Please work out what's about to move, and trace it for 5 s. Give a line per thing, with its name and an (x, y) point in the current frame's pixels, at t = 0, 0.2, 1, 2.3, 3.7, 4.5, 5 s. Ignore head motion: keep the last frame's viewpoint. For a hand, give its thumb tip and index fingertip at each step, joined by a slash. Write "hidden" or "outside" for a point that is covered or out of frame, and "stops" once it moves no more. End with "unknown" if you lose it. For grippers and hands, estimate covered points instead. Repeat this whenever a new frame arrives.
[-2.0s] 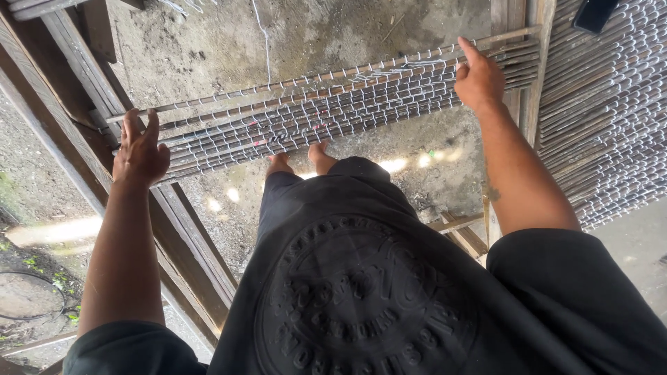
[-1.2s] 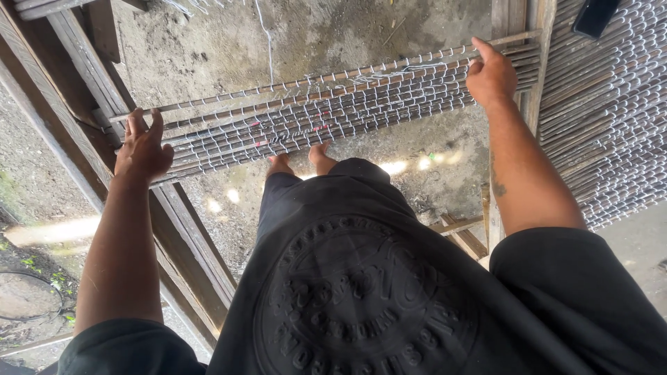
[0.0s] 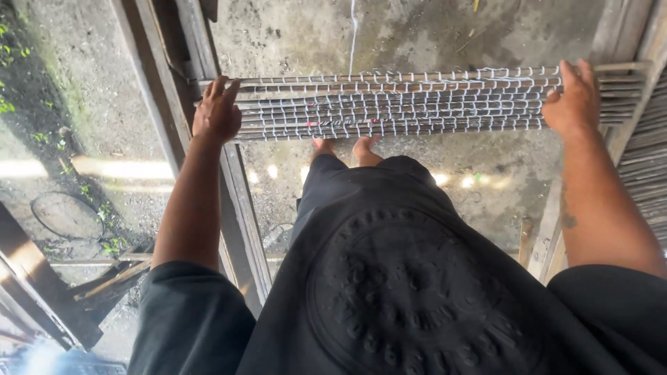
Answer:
thin rod hung with white strings: (409, 77) (416, 81) (366, 82) stops
thin rod hung with white strings: hidden hidden outside (435, 48) (395, 53) (392, 62) (394, 60)
left hand: (227, 109)/(240, 79) (231, 112)/(240, 86) outside (237, 66)/(234, 50) (254, 77)/(272, 52) (245, 88)/(260, 65) (240, 88)/(257, 64)
right hand: (557, 96)/(565, 61) (566, 94)/(565, 66) (364, 75)/(366, 79) (398, 68)/(405, 38) (289, 82)/(290, 46) (291, 84)/(290, 57) (308, 74)/(314, 54)

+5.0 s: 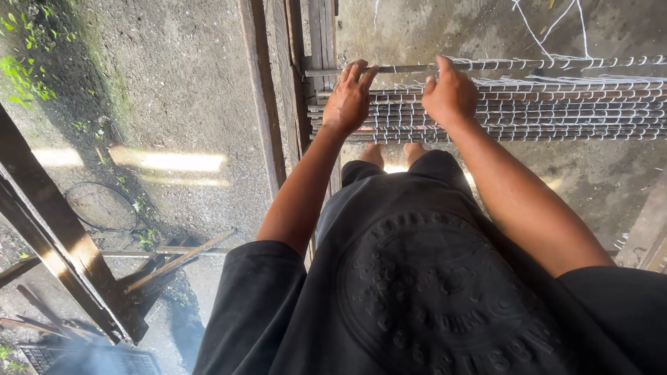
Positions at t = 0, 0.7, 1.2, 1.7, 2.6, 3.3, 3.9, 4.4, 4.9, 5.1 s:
left hand: (356, 91)/(378, 66) (362, 91)/(377, 69) (363, 90)/(376, 72) (351, 102)/(365, 75) (345, 111)/(367, 74) stops
right hand: (433, 79)/(441, 58) (421, 83)/(415, 55) (406, 90)/(392, 65) (426, 91)/(421, 62) (454, 90)/(450, 63) (439, 90)/(432, 63) (427, 88)/(419, 64) (463, 82)/(461, 61) (468, 88)/(457, 66) (502, 83)/(513, 58)

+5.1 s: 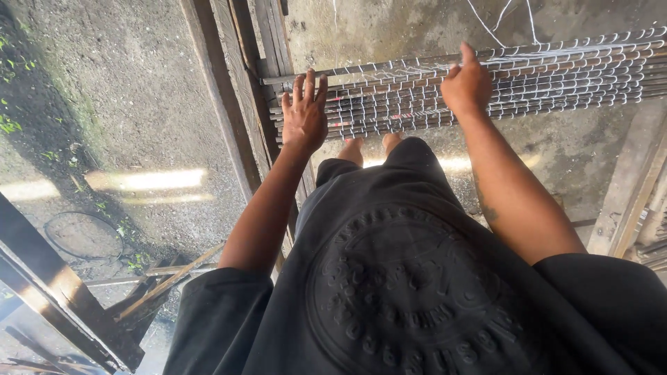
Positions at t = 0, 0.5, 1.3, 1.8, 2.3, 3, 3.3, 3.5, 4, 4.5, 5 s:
right hand: (458, 68)/(466, 42) (447, 76)/(438, 52) (427, 76)/(417, 49) (468, 74)/(484, 44) (485, 78)/(484, 44) (468, 77)/(460, 47) (469, 74)/(461, 45) (461, 72)/(450, 49) (504, 74)/(511, 42) (504, 82)/(498, 45) (493, 63)/(488, 41)

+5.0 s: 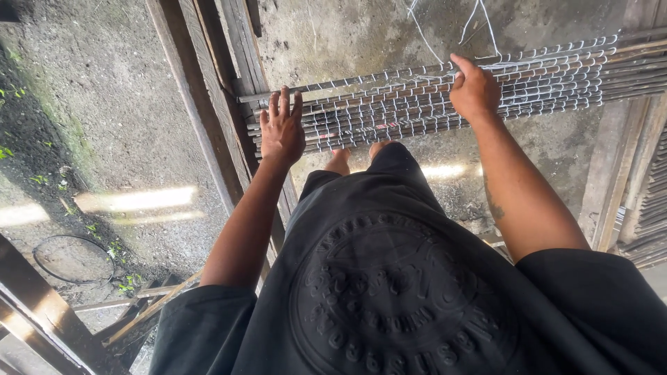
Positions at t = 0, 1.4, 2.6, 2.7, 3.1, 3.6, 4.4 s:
thin rod hung with white strings: (438, 68) (452, 67) (458, 67) stops
left hand: (289, 128)/(298, 90) (293, 130)/(298, 91) (299, 132)/(299, 92) (300, 132)/(299, 92) (300, 133)/(299, 93) (302, 131)/(301, 91) (307, 134)/(298, 98)
right hand: (460, 75)/(455, 55) (500, 67)/(491, 48) (486, 74)/(475, 53) (484, 77)/(470, 57) (478, 81)/(462, 59) (509, 79)/(503, 46) (503, 77)/(484, 61)

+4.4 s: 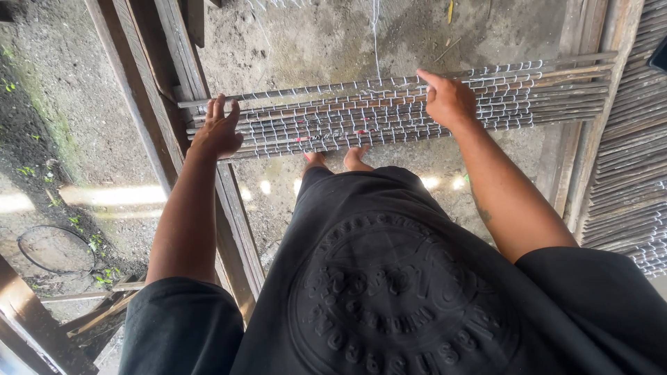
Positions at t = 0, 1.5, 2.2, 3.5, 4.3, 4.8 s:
right hand: (432, 92)/(416, 76) (465, 99)/(477, 66) (471, 85)/(466, 61) (503, 94)/(508, 61) (512, 91)/(507, 59) (516, 83)/(503, 61)

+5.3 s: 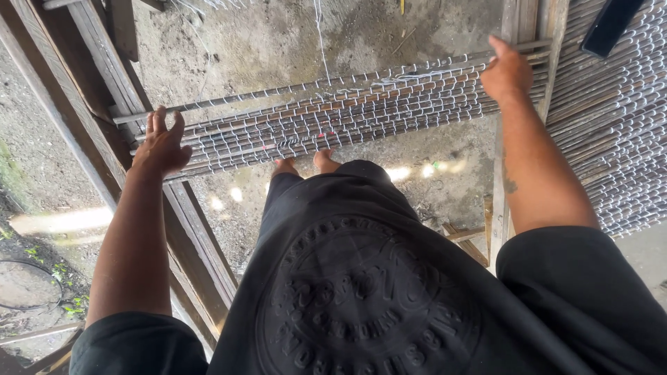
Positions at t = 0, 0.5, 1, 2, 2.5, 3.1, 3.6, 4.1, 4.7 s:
thin rod hung with white strings: (328, 81) (330, 82) (333, 80) (330, 80) (333, 80) (335, 79) (331, 80) (321, 81) (309, 81)
left hand: (186, 150)/(181, 110) (184, 150)/(180, 111) (180, 150)/(178, 108) (182, 150)/(178, 110) (184, 151)/(178, 109) (180, 149)/(177, 108) (171, 147)/(176, 107) (166, 143)/(176, 106) (165, 143)/(174, 105)
right hand: (497, 67)/(493, 37) (481, 77)/(470, 49) (481, 68)/(481, 45) (436, 90)/(424, 59) (414, 91)/(397, 61) (375, 101)/(351, 71) (348, 105)/(327, 75) (316, 107)/(292, 76) (279, 118)/(248, 85)

